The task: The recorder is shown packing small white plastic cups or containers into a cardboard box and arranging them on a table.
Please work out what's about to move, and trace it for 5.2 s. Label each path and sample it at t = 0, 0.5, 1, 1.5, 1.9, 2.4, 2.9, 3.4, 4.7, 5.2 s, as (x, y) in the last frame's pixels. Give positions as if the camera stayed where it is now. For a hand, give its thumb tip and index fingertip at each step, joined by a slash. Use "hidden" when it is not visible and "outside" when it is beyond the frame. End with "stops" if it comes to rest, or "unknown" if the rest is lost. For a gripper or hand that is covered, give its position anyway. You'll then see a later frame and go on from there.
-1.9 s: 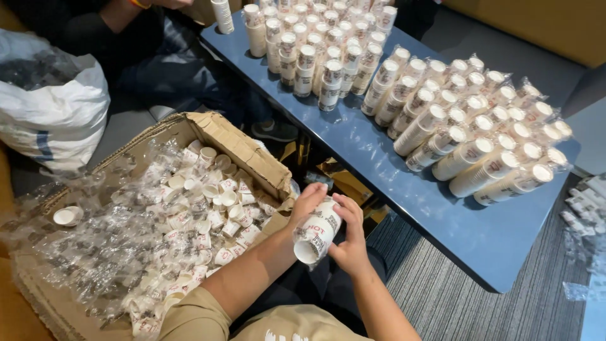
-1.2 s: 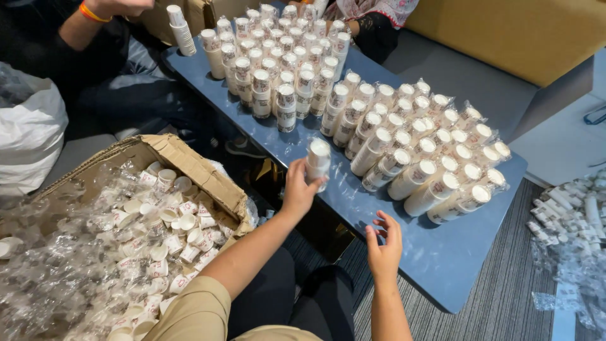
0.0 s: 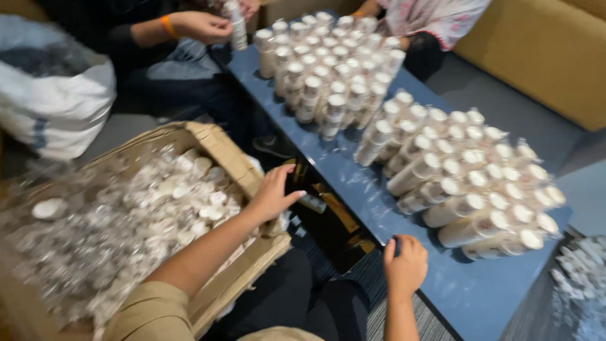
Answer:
stack of white cups: hidden hidden hidden (215, 211) (207, 225) (229, 211) (227, 210) (217, 227) (236, 207) (229, 211)
left hand: (302, 193)/(291, 165) (187, 244)/(180, 232) (188, 239)/(182, 221) (193, 250)/(178, 219) (209, 252)/(183, 217) (229, 226)/(230, 217) (212, 227)/(216, 220) (222, 229)/(221, 224) (192, 236)/(195, 232) (216, 260)/(214, 255)
right hand: (391, 241)/(398, 238) (229, 206)/(230, 191) (232, 228)/(232, 209) (209, 221)/(215, 211) (199, 241)/(201, 217) (221, 216)/(231, 203) (222, 217)/(229, 202) (215, 248)/(212, 217) (228, 214)/(244, 196) (222, 220)/(235, 198)

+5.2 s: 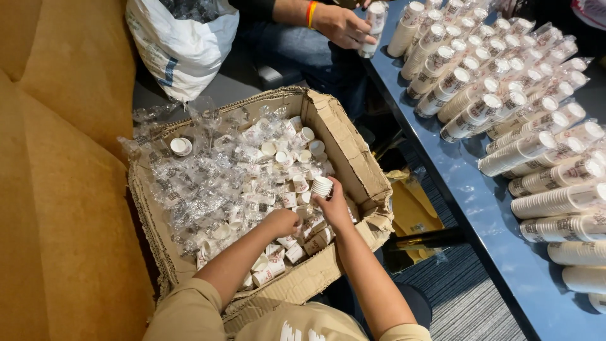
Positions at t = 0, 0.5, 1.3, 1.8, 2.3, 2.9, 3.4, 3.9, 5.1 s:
stack of white cups: (321, 188) (309, 200) (330, 186) (305, 201) (307, 194) (321, 183) (317, 188) (291, 204) (330, 181)
heap of clear plastic wrappers: (201, 180) (201, 180) (201, 180) (201, 180) (232, 172) (275, 192) (275, 201) (275, 201) (260, 204)
left hand: (296, 230)/(294, 225) (302, 195)/(300, 196) (296, 192)/(289, 189) (297, 196)/(297, 187) (230, 188)/(225, 171) (317, 214)/(323, 196) (270, 188)/(268, 179) (255, 155)/(248, 155) (292, 216)/(298, 211)
right hand: (313, 195)/(328, 177) (310, 217)/(313, 189) (326, 193)/(345, 168) (304, 221)/(304, 186) (301, 209)/(310, 180) (314, 194)/(333, 166) (310, 199)/(325, 173) (299, 212)/(300, 186) (324, 190)/(341, 171)

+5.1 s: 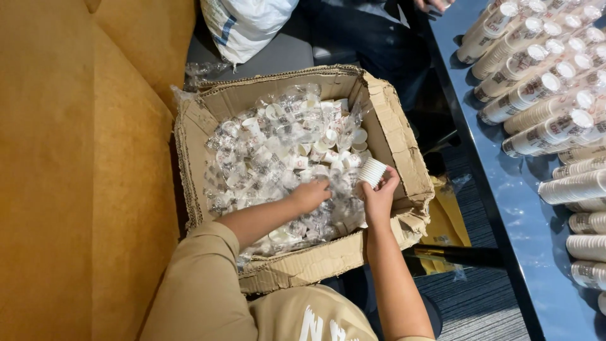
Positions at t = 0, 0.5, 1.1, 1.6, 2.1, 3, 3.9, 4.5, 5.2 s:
stack of white cups: (370, 174) (370, 174) (355, 183) (332, 193) (340, 189) (344, 183) (328, 191) (351, 179) (360, 172)
heap of clear plastic wrappers: (294, 180) (254, 145) stops
left hand: (322, 200)/(329, 197) (231, 136)/(227, 112) (307, 141)/(302, 133) (331, 174)/(334, 177) (298, 169)/(292, 147) (290, 157)/(272, 136) (327, 171)/(323, 162) (315, 167)/(312, 156) (266, 229)/(266, 218)
right hand: (363, 182)/(385, 166) (364, 182)/(386, 167) (353, 192)/(369, 172) (330, 213)/(338, 173) (332, 206)/(349, 167) (336, 202)/(355, 164) (329, 215)/(337, 171) (337, 203)/(365, 163) (344, 189)/(385, 159)

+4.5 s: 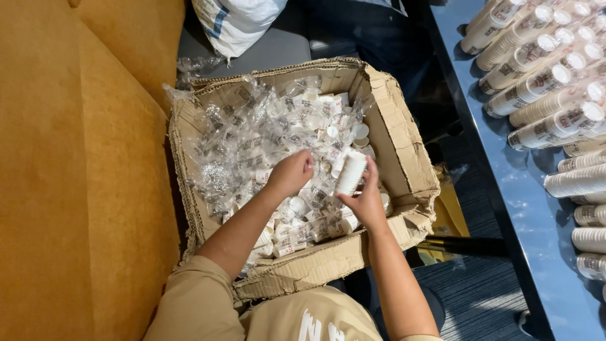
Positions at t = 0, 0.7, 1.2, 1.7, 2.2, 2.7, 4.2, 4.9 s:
stack of white cups: (350, 175) (359, 168) (350, 173) (323, 187) (332, 183) (354, 172) (354, 173) (320, 198)
left hand: (312, 163)/(310, 152) (264, 228)/(264, 216) (288, 194)/(284, 188) (317, 174)/(316, 167) (325, 174)/(322, 168) (318, 178)/(310, 170) (301, 187)/(305, 175) (303, 165)/(311, 160)
right hand: (337, 199)/(364, 158) (343, 186)/(384, 153) (340, 190)/(377, 153) (326, 216)/(333, 167) (328, 213)/(342, 166) (339, 193)/(380, 157) (337, 195)/(380, 157) (331, 231)/(324, 176)

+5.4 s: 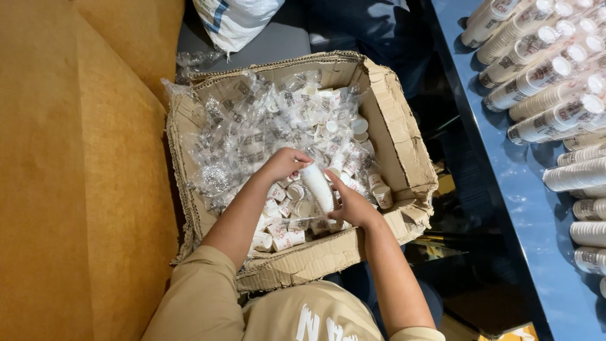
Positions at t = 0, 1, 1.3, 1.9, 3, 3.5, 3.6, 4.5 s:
stack of white cups: (318, 188) (366, 171) (381, 168) (443, 179) (409, 201) (405, 199) (401, 198) (406, 210)
clear plastic sleeve: hidden hidden (342, 132) (365, 188) (386, 207) (387, 205) (386, 203) (400, 206)
left hand: (306, 164)/(313, 160) (352, 105)/(351, 99) (346, 128)/(347, 127) (372, 219)/(375, 170) (403, 228)/(407, 182) (404, 225)/(405, 182) (404, 223)/(404, 178) (398, 216)/(412, 190)
right hand: (330, 220)/(325, 169) (360, 178)/(403, 158) (377, 174)/(413, 160) (424, 189)/(524, 181) (397, 233)/(449, 197) (402, 229)/(435, 210) (394, 233)/(416, 212) (426, 217)/(439, 196)

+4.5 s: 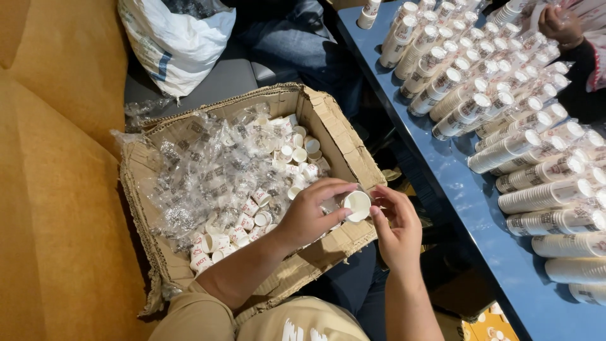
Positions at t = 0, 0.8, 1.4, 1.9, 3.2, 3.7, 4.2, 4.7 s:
stack of white cups: (354, 205) (440, 231) (505, 316) (510, 314) (463, 294) (463, 272) (492, 231) (494, 172)
clear plastic sleeve: (348, 202) (449, 235) (528, 314) (534, 316) (466, 290) (467, 271) (496, 232) (494, 172)
left hand: (348, 210)/(355, 186) (430, 271)/(449, 234) outside/(533, 314) outside (476, 236)/(472, 232) (463, 234)/(466, 242) (502, 252)/(498, 219) (487, 192)/(480, 167)
right hand: (372, 207)/(379, 187) (473, 241)/(470, 242) (552, 294)/(546, 293) (566, 318)/(564, 321) (511, 284)/(520, 268) (468, 276)/(494, 259) (489, 252)/(520, 239) (495, 258)/(511, 253)

